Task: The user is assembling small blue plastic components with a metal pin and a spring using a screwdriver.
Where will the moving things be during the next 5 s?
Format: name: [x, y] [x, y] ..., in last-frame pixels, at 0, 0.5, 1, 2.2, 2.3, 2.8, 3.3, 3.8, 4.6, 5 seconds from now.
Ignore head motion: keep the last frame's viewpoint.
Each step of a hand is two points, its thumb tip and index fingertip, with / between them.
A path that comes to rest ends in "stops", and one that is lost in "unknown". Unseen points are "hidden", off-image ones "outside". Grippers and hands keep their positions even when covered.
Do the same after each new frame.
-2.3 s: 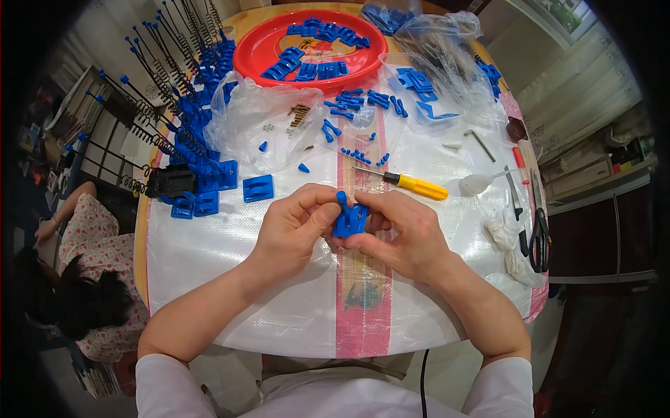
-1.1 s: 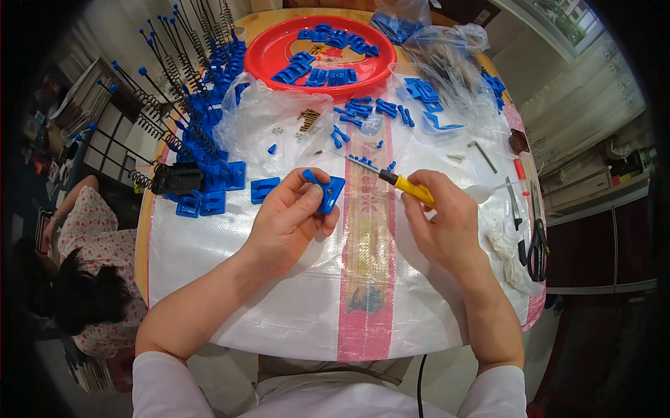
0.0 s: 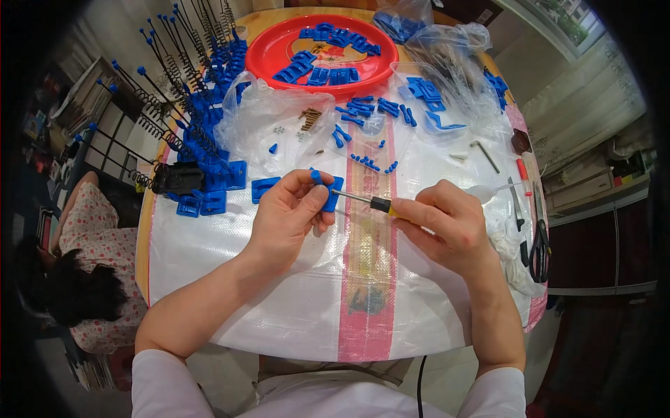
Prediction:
blue plastic base with post: [330, 192] [328, 196] [328, 195] [333, 197] [333, 197] [331, 192] [353, 222] [354, 228] stops
yellow-handled screwdriver: [393, 208] [391, 215] [391, 213] [396, 211] [396, 211] [408, 201] [416, 188] stops
left hand: [323, 187]/[328, 180] [324, 193]/[328, 186] [324, 192]/[327, 185] [326, 195]/[334, 184] [326, 196]/[334, 185] [326, 194]/[330, 179] [357, 230]/[359, 208] [357, 236]/[359, 219] [359, 236]/[365, 222] [356, 239]/[366, 227]
right hand: [406, 220]/[401, 204] [394, 225]/[395, 206] [392, 225]/[395, 204] [396, 222]/[399, 205] [395, 222]/[399, 205] [415, 211]/[420, 203] [373, 240]/[373, 213] [373, 239]/[376, 225] [372, 239]/[379, 224] [375, 244]/[384, 223]

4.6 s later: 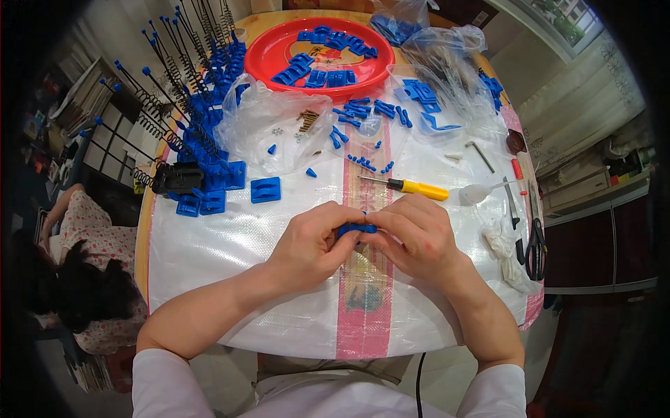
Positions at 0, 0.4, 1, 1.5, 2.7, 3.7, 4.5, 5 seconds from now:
blue plastic base with post: [352, 230] [351, 231] [352, 225] [346, 221] [350, 219] [346, 220] [342, 214] [335, 207]
left hand: [356, 234]/[362, 221] [353, 237]/[363, 226] [350, 238]/[362, 227] [348, 223]/[356, 210] [340, 220]/[343, 213] [335, 222]/[341, 214] [332, 214]/[342, 206] [331, 210]/[336, 185]
right hand: [369, 237]/[375, 222] [371, 241]/[380, 221] [376, 248]/[385, 235] [370, 249]/[400, 251] [360, 248]/[364, 224] [469, 90]/[468, 88] [476, 89]/[481, 91] [565, 92]/[566, 99]

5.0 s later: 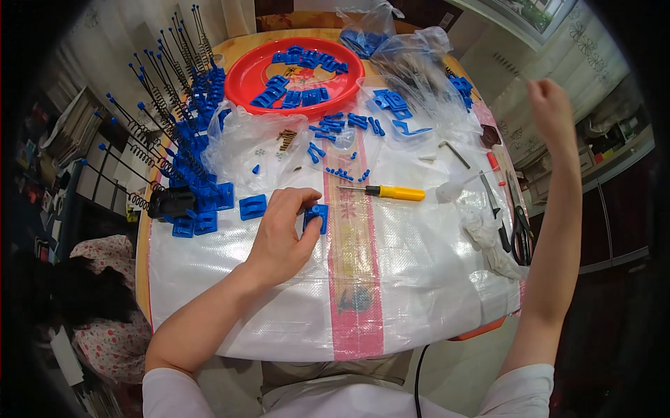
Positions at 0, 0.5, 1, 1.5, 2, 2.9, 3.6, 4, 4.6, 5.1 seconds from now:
black coiled spring rod: hidden [336, 199] [332, 200] [311, 201] [316, 202] [309, 207] [315, 222] [340, 253] [340, 265] [338, 273]
left hand: [315, 221]/[317, 197] [295, 196]/[300, 171] [283, 189]/[299, 186] [276, 184]/[293, 183] [279, 188]/[293, 184] [280, 189]/[300, 183] [288, 204]/[313, 198] [320, 227]/[341, 227] [330, 239]/[344, 251] [338, 243]/[348, 260]
right hand: [529, 79]/[532, 86] [385, 212]/[388, 211] [380, 216]/[385, 212] [374, 235]/[375, 230] [374, 233]/[373, 228] [362, 251]/[359, 245] [356, 276]/[350, 262] [359, 276]/[347, 284] [351, 289]/[352, 296] [348, 294]/[350, 303]

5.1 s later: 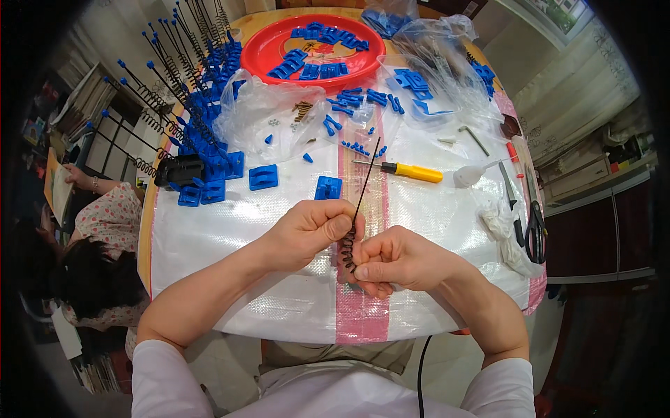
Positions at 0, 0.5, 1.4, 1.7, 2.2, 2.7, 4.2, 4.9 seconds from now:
black coiled spring rod: [349, 250] [348, 252] [352, 236] [351, 229] [352, 229] [346, 247] [344, 248] [346, 239]
left hand: [351, 217]/[361, 237] [354, 223]/[363, 239] [341, 206]/[354, 219] [339, 196]/[358, 206] [338, 194]/[361, 206] [348, 210]/[360, 238] [344, 214]/[356, 240] [339, 205]/[355, 227]
right hand: [357, 274]/[359, 283] [355, 275]/[357, 286] [356, 262]/[350, 271] [357, 258]/[342, 264] [358, 253]/[345, 268] [350, 269]/[352, 290] [347, 272]/[350, 289] [348, 262]/[341, 279]

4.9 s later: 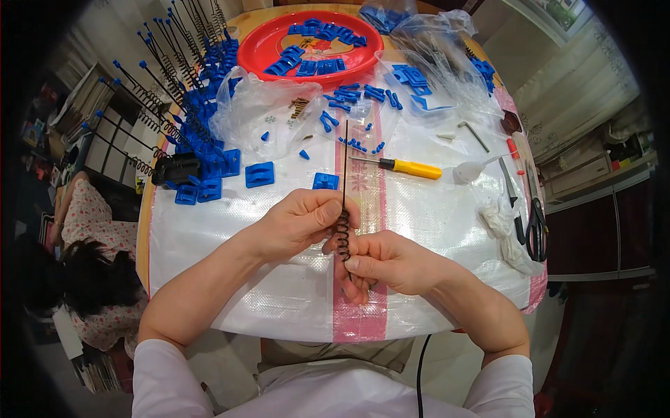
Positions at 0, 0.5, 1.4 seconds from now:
right hand: [346, 260]/[339, 277] [348, 256]/[337, 270] [366, 234]/[350, 238]

